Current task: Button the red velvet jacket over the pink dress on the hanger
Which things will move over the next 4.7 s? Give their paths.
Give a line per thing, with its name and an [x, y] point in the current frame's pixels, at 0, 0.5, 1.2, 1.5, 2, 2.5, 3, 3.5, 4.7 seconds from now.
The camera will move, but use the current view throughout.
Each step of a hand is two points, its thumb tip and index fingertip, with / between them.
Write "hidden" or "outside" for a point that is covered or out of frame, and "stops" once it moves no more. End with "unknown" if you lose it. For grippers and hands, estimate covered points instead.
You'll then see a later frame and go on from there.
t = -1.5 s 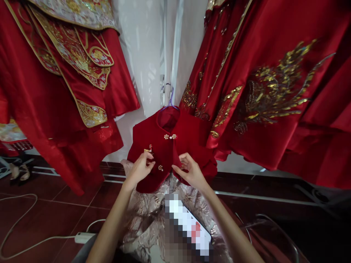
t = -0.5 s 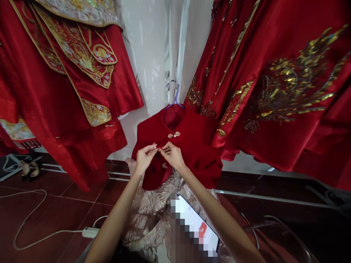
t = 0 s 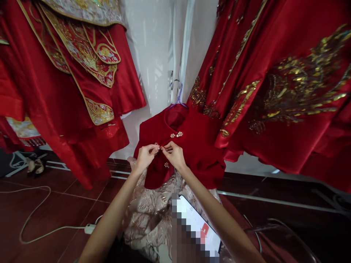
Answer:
left hand: [158, 149]/[160, 147] [162, 150]/[163, 146] [158, 156]/[160, 151] [166, 170]/[170, 166] [166, 170]/[167, 167] [168, 171]/[168, 166] [168, 169]/[170, 167] [167, 171]/[168, 167] [170, 172]/[170, 171]
right hand: [163, 148]/[165, 150] [165, 147]/[166, 149] [179, 156]/[175, 155] [182, 168]/[177, 163] [175, 167]/[176, 167] [173, 166]/[172, 165] [174, 167]/[172, 165] [178, 169]/[179, 161] [174, 172]/[172, 167]

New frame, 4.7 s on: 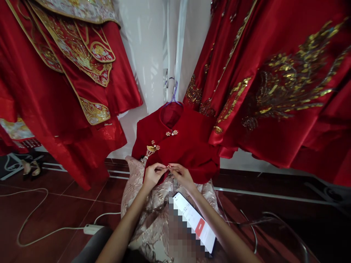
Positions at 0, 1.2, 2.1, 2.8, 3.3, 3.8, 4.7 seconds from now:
left hand: [167, 170]/[167, 169] [156, 147]/[158, 146] [173, 138]/[170, 134] [175, 136]/[176, 136] [176, 136]/[175, 134] [176, 135]/[176, 135] [156, 134]/[151, 118]
right hand: [171, 170]/[169, 165] [176, 169]/[174, 169] [187, 174]/[188, 175] [197, 179]/[197, 177] [194, 179]/[195, 178] [192, 179]/[191, 177] [176, 127]/[190, 126]

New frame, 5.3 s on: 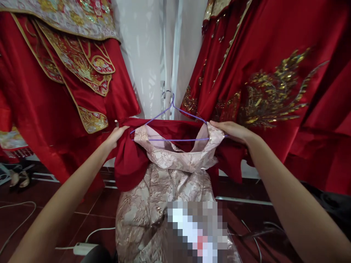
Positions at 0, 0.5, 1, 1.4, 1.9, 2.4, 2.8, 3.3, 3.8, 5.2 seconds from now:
red velvet jacket: [165, 135] [141, 189] [141, 189] [141, 189] [141, 189] [141, 189] [141, 189] [141, 189] [141, 189] [150, 141]
left hand: [131, 128]/[132, 130] [147, 156]/[138, 136] [142, 132]/[142, 138] [159, 150]/[157, 154] [175, 148]/[171, 154] [177, 150]/[173, 155] [187, 145]/[186, 149] [138, 141]/[139, 143] [139, 135]/[141, 139] [157, 112]/[155, 116]
right hand: [211, 123]/[208, 132] [208, 123]/[207, 122] [214, 121]/[212, 122] [215, 154]/[212, 155] [220, 141]/[218, 141] [213, 132]/[211, 132] [198, 123]/[196, 123] [202, 118]/[203, 121] [203, 118]/[203, 121] [198, 128]/[198, 130]

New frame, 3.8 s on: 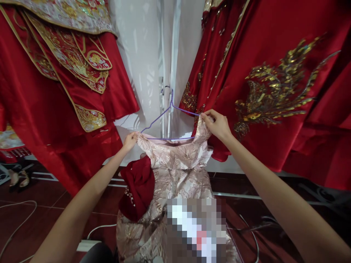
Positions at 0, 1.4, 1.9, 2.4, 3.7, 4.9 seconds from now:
red velvet jacket: [139, 186] [148, 139] [148, 144] [145, 142] [168, 136] [165, 148]
pink brocade dress: [172, 190] [175, 192] [160, 206] stops
left hand: [138, 133]/[140, 137] [155, 109]/[154, 113] [155, 119]/[154, 122] [152, 120]/[149, 121] [156, 130]/[153, 126] [167, 147]/[167, 145]
right hand: [203, 115]/[203, 118] [197, 125]/[197, 128] unknown

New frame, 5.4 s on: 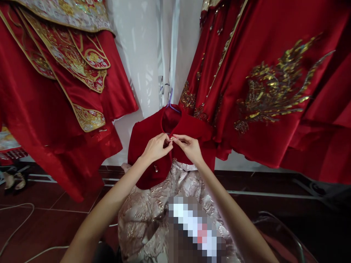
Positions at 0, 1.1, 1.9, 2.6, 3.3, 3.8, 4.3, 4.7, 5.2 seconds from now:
red velvet jacket: [170, 146] [172, 144] [176, 138] [176, 151] [175, 148] stops
left hand: [171, 144]/[169, 145] [170, 151]/[172, 154] [164, 154]/[167, 151] [155, 157]/[154, 149] [155, 150]/[154, 150] [155, 148]/[155, 146] [154, 150]/[155, 147] [154, 149]/[154, 147] [161, 172]/[159, 166]
right hand: [175, 141]/[173, 136] [193, 159]/[191, 153] [215, 153]/[212, 141] [209, 178]/[201, 162] [167, 163]/[168, 161] [158, 149]/[158, 148] [159, 149]/[158, 148] [160, 148]/[159, 146] [171, 171]/[169, 166]

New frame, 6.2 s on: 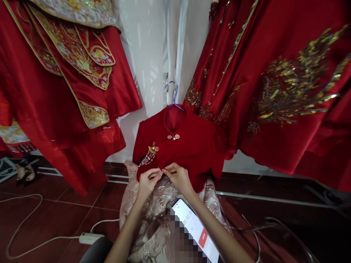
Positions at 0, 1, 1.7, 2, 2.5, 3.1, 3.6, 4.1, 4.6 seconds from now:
left hand: [162, 175]/[161, 170] [160, 176]/[159, 171] [165, 174]/[163, 173] [168, 175]/[166, 175] [158, 152]/[160, 149] [177, 143]/[176, 139] [180, 140]/[180, 141] [170, 136]/[173, 136] [150, 134]/[148, 117]
right hand: [165, 170]/[166, 170] [172, 176]/[172, 168] [172, 183]/[168, 171] [171, 185]/[169, 171] [178, 178]/[179, 172] [187, 184]/[191, 181] [198, 198]/[193, 187] [171, 123]/[176, 120] [198, 130]/[204, 127]

